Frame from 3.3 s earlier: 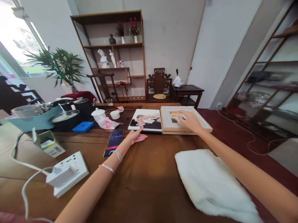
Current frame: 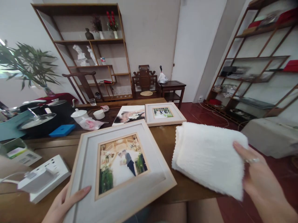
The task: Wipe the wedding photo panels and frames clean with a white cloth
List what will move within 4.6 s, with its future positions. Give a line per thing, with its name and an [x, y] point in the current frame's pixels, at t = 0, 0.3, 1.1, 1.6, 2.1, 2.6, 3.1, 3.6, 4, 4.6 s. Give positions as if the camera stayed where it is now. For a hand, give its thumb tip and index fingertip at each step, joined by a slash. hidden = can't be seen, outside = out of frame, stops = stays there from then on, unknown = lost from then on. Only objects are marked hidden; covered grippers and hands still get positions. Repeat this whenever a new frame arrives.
wood-framed wedding photo with golden arch: [122, 166] [138, 165] [157, 153] stops
white fluffy cloth: [210, 158] [211, 152] [181, 145] [180, 145] [180, 144] [173, 132] [183, 164] [171, 129] [173, 143] [171, 133]
left hand: [95, 184]/[88, 173] [113, 177]/[110, 166] [136, 158]/[131, 156] [135, 160]/[141, 148] [133, 163]/[137, 149] [129, 162]/[137, 149] [130, 161]/[137, 149] [131, 162]/[141, 154] stops
right hand: [228, 145]/[222, 146] [213, 148]/[217, 136] [181, 160]/[170, 157] [180, 158]/[171, 157] [181, 155]/[175, 153] [177, 141]/[162, 139] [186, 186]/[163, 180] [170, 140]/[159, 131] [171, 159]/[158, 154] [171, 144]/[158, 135]

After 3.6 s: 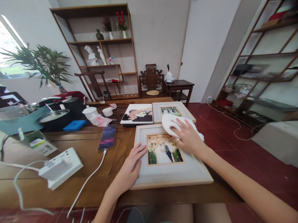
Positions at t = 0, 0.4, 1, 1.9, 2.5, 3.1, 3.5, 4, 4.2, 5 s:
white fluffy cloth: [181, 128] [183, 142] [181, 131] [175, 135] [181, 169] [164, 126] [169, 128] [194, 142] [202, 172] [184, 160]
left hand: [141, 159]/[150, 151] [139, 158]/[148, 148] [140, 159]/[149, 150] [140, 158]/[148, 148] stops
right hand: [179, 139]/[168, 130] [181, 158]/[167, 153] [180, 143]/[167, 133] [175, 152]/[162, 143] [189, 196]/[162, 187] [163, 137]/[150, 131] [172, 137]/[159, 137] [197, 160]/[177, 154] [207, 200]/[177, 186] [180, 181]/[164, 177]

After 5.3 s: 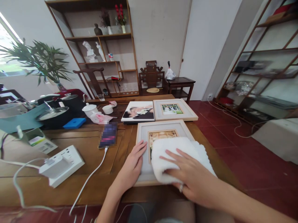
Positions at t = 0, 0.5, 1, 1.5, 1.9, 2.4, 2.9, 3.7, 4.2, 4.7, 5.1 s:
white fluffy cloth: [181, 160] [172, 141] [170, 131] [165, 151] [191, 157] [203, 157] [198, 117] [193, 153] [181, 129] [187, 160] [180, 126]
left hand: [142, 155]/[150, 145] [142, 155]/[149, 145] [143, 154]/[145, 140] [141, 151]/[140, 137] [143, 155]/[146, 142] [147, 159]/[150, 145] [145, 155]/[148, 143] [142, 156]/[150, 145] stops
right hand: [177, 182]/[161, 175] [165, 158]/[155, 154] [166, 145]/[152, 137] [159, 174]/[150, 169] [198, 182]/[178, 178] [217, 184]/[194, 182] [196, 128]/[185, 123] [198, 176]/[179, 166] [185, 143]/[169, 137] [198, 187]/[170, 174] [180, 138]/[166, 132]

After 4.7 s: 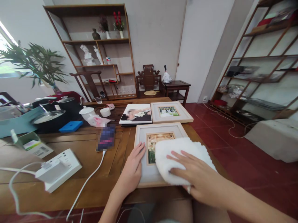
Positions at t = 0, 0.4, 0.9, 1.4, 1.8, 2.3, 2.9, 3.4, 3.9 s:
white fluffy cloth: [183, 160] [176, 128] [181, 172] [171, 127] [183, 171] [164, 124] [183, 128] [198, 156] [177, 161]
right hand: [193, 186]/[168, 174] [176, 139]/[164, 134] [200, 203]/[167, 191] [172, 138]/[159, 134] [195, 199]/[165, 192] [167, 135]/[152, 129] [188, 137]/[170, 136] [207, 172]/[181, 169] [179, 181]/[161, 176]

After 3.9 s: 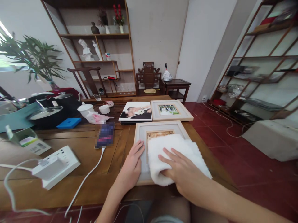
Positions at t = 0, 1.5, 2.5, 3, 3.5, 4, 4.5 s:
white fluffy cloth: [176, 159] [171, 134] [160, 131] [171, 157] [200, 137] [156, 127] [185, 126]
left hand: [139, 156]/[146, 146] [139, 157]/[147, 146] [143, 152]/[141, 137] [144, 154]/[144, 140] [145, 155]/[148, 146] stops
right hand: [178, 179]/[161, 173] [170, 146]/[155, 140] [156, 144]/[146, 138] [175, 180]/[161, 178] [206, 140]/[195, 141] [155, 137]/[146, 136] [191, 134]/[175, 134]

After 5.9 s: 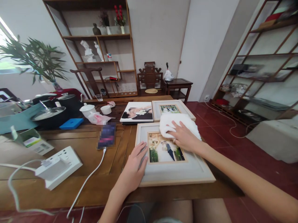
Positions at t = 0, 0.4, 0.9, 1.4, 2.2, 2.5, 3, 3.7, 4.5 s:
white fluffy cloth: [178, 127] [183, 169] [175, 135] [182, 159] [174, 122] [177, 145] [177, 152] [177, 160] [165, 126]
right hand: [177, 138]/[166, 134] [196, 193]/[172, 192] [176, 146]/[162, 142] [189, 180]/[167, 174] [174, 134]/[162, 128] [178, 161]/[161, 155] [182, 173]/[161, 162] [184, 178]/[165, 178] [167, 137]/[154, 134]

